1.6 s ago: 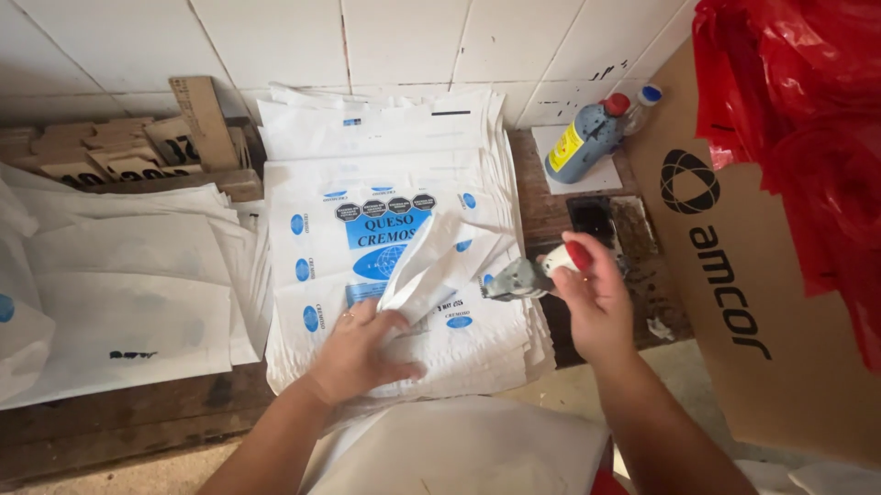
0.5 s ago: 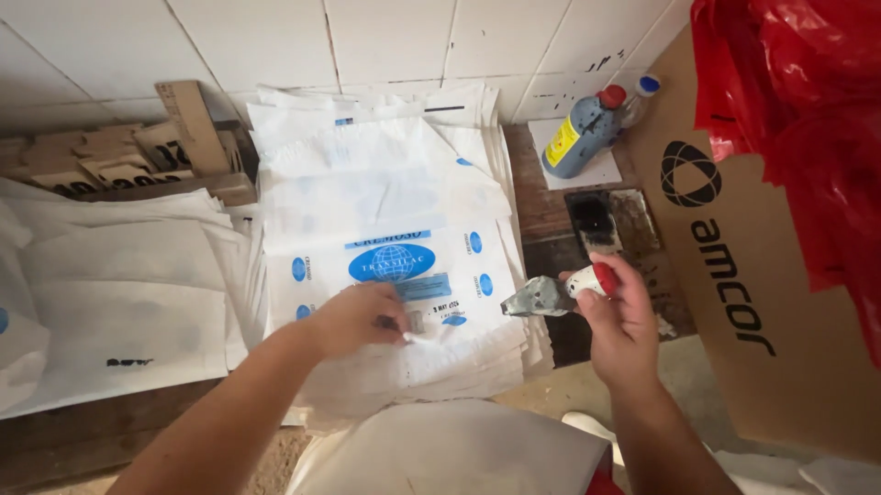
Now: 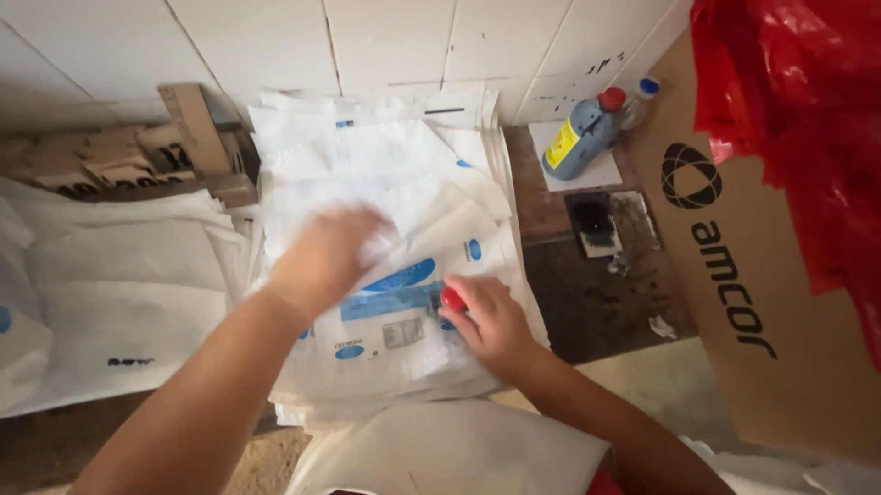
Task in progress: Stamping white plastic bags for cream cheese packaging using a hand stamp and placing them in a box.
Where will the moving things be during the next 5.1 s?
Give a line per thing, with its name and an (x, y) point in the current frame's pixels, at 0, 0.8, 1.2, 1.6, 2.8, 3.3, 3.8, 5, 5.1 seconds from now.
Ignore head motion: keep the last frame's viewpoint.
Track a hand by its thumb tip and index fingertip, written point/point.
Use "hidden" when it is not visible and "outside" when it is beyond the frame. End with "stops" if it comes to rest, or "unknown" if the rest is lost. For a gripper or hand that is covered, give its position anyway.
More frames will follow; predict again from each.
hand stamp with red knob: (445, 298) (442, 317) (500, 273) (570, 293) (490, 287) (493, 243) (622, 194) (448, 299) (456, 288)
white printed plastic bag: (406, 241) (373, 222) (373, 222) (373, 222) hidden hidden hidden hidden hidden
white printed plastic bag: (385, 316) (385, 316) (394, 298) (390, 291) (403, 254) (388, 235) stops
white printed plastic bag: hidden hidden hidden hidden (402, 316) (410, 296) (403, 291) (397, 306) (398, 306)
left hand: (378, 258)/(385, 228) (272, 182)/(250, 170) (353, 383)/(359, 351) (348, 332)/(347, 335) (351, 266)/(357, 262) (350, 359)/(370, 321) (349, 310)/(344, 315) (334, 365)/(342, 335) (339, 362)/(341, 334)
right hand: (439, 313)/(444, 279) (442, 330)/(444, 298) (514, 282)/(528, 244) (595, 293)/(609, 260) (499, 295)/(515, 254) (501, 247)/(517, 211) (632, 194)/(643, 164) (445, 310)/(448, 279) (458, 297)/(464, 263)

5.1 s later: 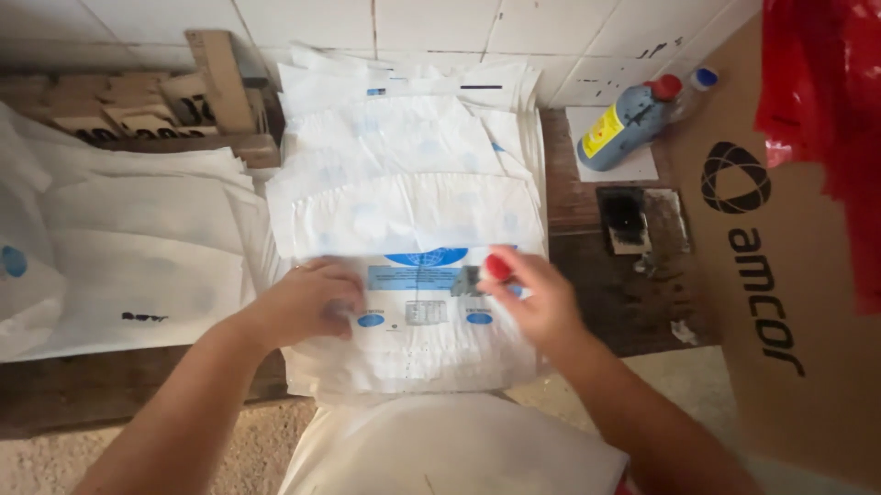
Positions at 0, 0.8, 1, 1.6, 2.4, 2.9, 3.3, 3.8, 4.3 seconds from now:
hand stamp with red knob: (482, 275) (528, 336) (476, 306) (542, 283) (513, 331) (505, 277) (536, 332) (477, 287) (555, 316)
left hand: (353, 338)/(357, 309) (344, 270)/(340, 280) (344, 292)/(353, 283) (383, 331)/(411, 321) (395, 313)/(396, 314) (394, 354)/(404, 343) (388, 314)/(397, 310) (396, 380)/(410, 367) (387, 324)/(390, 320)
right hand: (483, 285)/(493, 250) (543, 347)/(551, 306) (477, 321)/(493, 286) (562, 290)/(580, 255) (528, 338)/(536, 303) (520, 281)/(532, 246) (555, 340)/(570, 297) (482, 301)/(495, 263) (574, 314)/(584, 271)

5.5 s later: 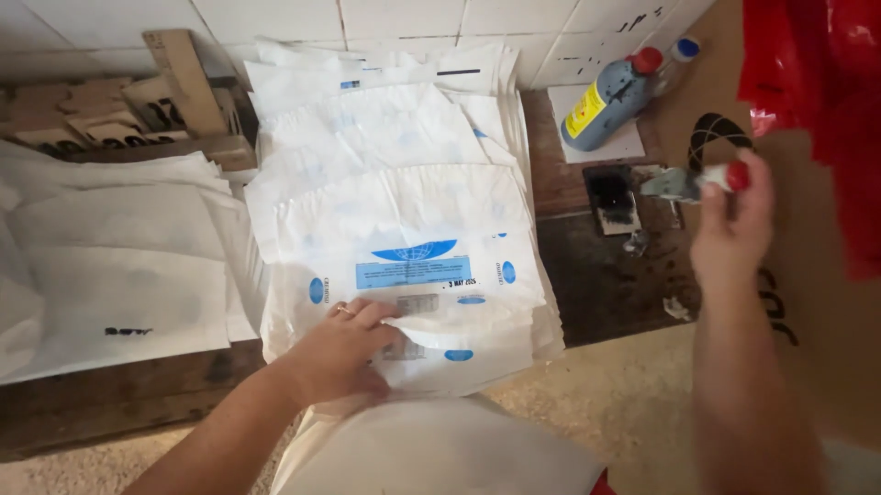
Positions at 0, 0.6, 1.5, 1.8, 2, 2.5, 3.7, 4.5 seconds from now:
hand stamp with red knob: (694, 182) (635, 165) (506, 238) (443, 239) (438, 239) (518, 245) (463, 264) (474, 273)
white printed plastic bag: (413, 282) (415, 278) (383, 185) (383, 185) (383, 185) (383, 185) hidden hidden
white printed plastic bag: hidden hidden (412, 289) (412, 289) (412, 289) (409, 268) (408, 237) (405, 243)
left hand: (383, 392)/(400, 347) (386, 336)/(392, 336) (409, 312)/(426, 290) (386, 309)/(394, 285) (394, 310)/(398, 286) (389, 269)/(398, 262) (386, 257)/(389, 248) (380, 260)/(378, 256)
right hand: (710, 187)/(742, 156) (650, 168)/(659, 136) (527, 246)/(546, 198) (444, 252)/(451, 211) (436, 250)/(442, 215) (547, 244)/(558, 205) (461, 278)/(467, 243) (481, 288)/(493, 251)

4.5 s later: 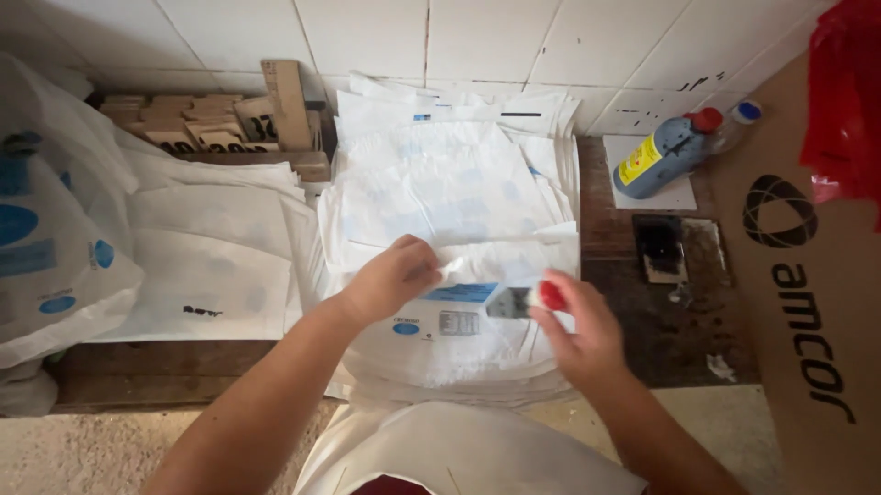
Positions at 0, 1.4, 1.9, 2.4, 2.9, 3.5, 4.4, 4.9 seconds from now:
hand stamp with red knob: (526, 300) (573, 330) (507, 306) (703, 208) (685, 217) (639, 244) (594, 332) (602, 330)
white printed plastic bag: (461, 264) (456, 239) (456, 239) (456, 239) (456, 239) hidden hidden hidden
white printed plastic bag: hidden (461, 296) (461, 296) (461, 300) (474, 295) (456, 253) (452, 237) hidden
white printed plastic bag: hidden hidden hidden hidden hidden hidden (468, 291) (469, 220)
left hand: (436, 277)/(434, 273) (491, 384)/(513, 339) (478, 368)/(485, 344) (456, 342)/(457, 345) (463, 319)/(459, 320) (488, 367)/(497, 330) (539, 382)/(554, 358) (407, 239)/(452, 211)
right hand: (530, 315)/(547, 281) (582, 305)/(565, 282) (502, 318)/(510, 285) (709, 210)/(750, 181) (690, 221)/(714, 190) (668, 244)/(677, 216) (615, 314)/(592, 302) (638, 314)/(621, 301)

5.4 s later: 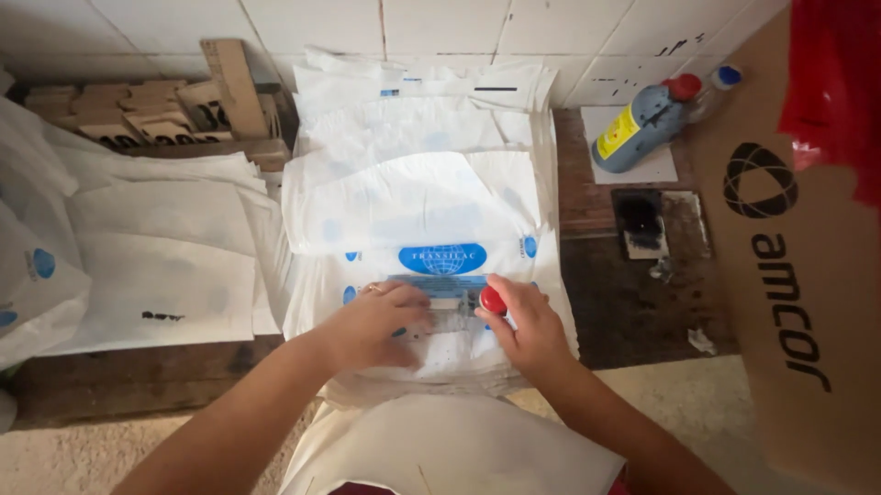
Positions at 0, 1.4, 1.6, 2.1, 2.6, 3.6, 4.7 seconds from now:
hand stamp with red knob: (482, 300) (482, 286) (538, 261) (480, 315) (607, 234) (670, 187) (518, 283)
white printed plastic bag: hidden (433, 302) (437, 298) (425, 217) (425, 217) (425, 217) hidden
white printed plastic bag: hidden hidden hidden (431, 304) (439, 305) (441, 291) (422, 220)
left hand: (415, 364)/(432, 325) (401, 353)/(419, 317) (408, 330)/(407, 320) (321, 166)/(311, 155) (400, 352)/(395, 340) (413, 316)/(421, 304) (427, 372)/(445, 339)
right hand: (480, 314)/(491, 280) (482, 302)/(493, 263) (554, 271)/(574, 231) (474, 328)/(485, 296) (619, 246)/(651, 209) (674, 189)/(703, 161) (530, 285)/(553, 248)

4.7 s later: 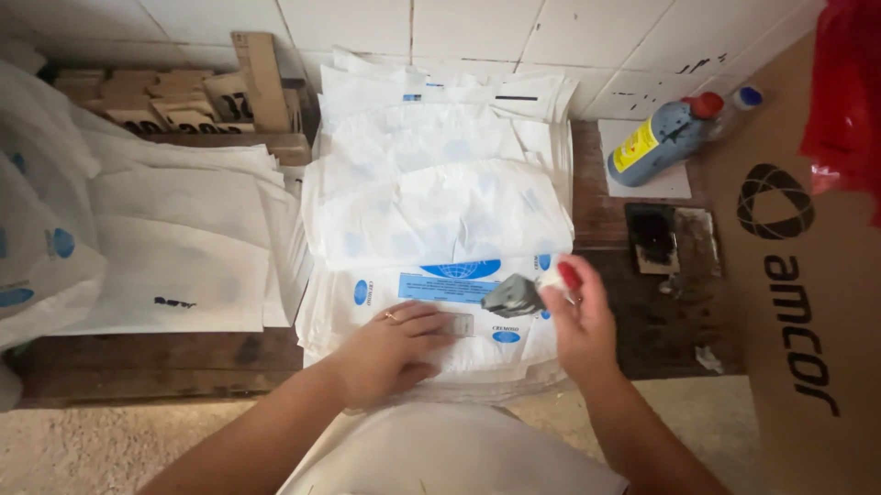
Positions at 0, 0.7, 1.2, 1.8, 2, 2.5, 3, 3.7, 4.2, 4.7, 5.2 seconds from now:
hand stamp with red knob: (531, 290) (564, 274) (598, 307) (578, 327) (530, 328) (509, 293) (589, 309) (517, 286) (611, 305) (492, 286) (583, 275)
white printed plastic bag: (452, 296) (450, 301) (449, 303) (454, 295) (457, 251) (435, 223) (435, 223) hidden hidden hidden hidden
white printed plastic bag: hidden hidden hidden hidden (446, 316) (451, 308) (448, 293) (440, 221) (440, 221) hidden hidden
white printed plastic bag: hidden hidden hidden hidden hidden hidden hidden (450, 314) (444, 291) (442, 223) (428, 215)
left hand: (435, 373)/(455, 341) (425, 346)/(438, 334) (419, 318)/(426, 316) (420, 301)/(407, 311) (407, 255)/(411, 251) (403, 372)/(415, 328) (415, 301)/(419, 300) (408, 369)/(408, 349) (414, 295)/(412, 303) (434, 266)/(451, 255) (408, 295)/(411, 293)
right hand: (544, 293)/(569, 257) (587, 278)/(606, 245) (629, 315)/(648, 282) (600, 344)/(612, 300) (540, 340)/(558, 300) (505, 302)/(516, 265) (613, 316)/(633, 278) (530, 287)/(549, 251) (647, 307)/(654, 271) (487, 298)/(503, 266) (605, 268)/(620, 239)

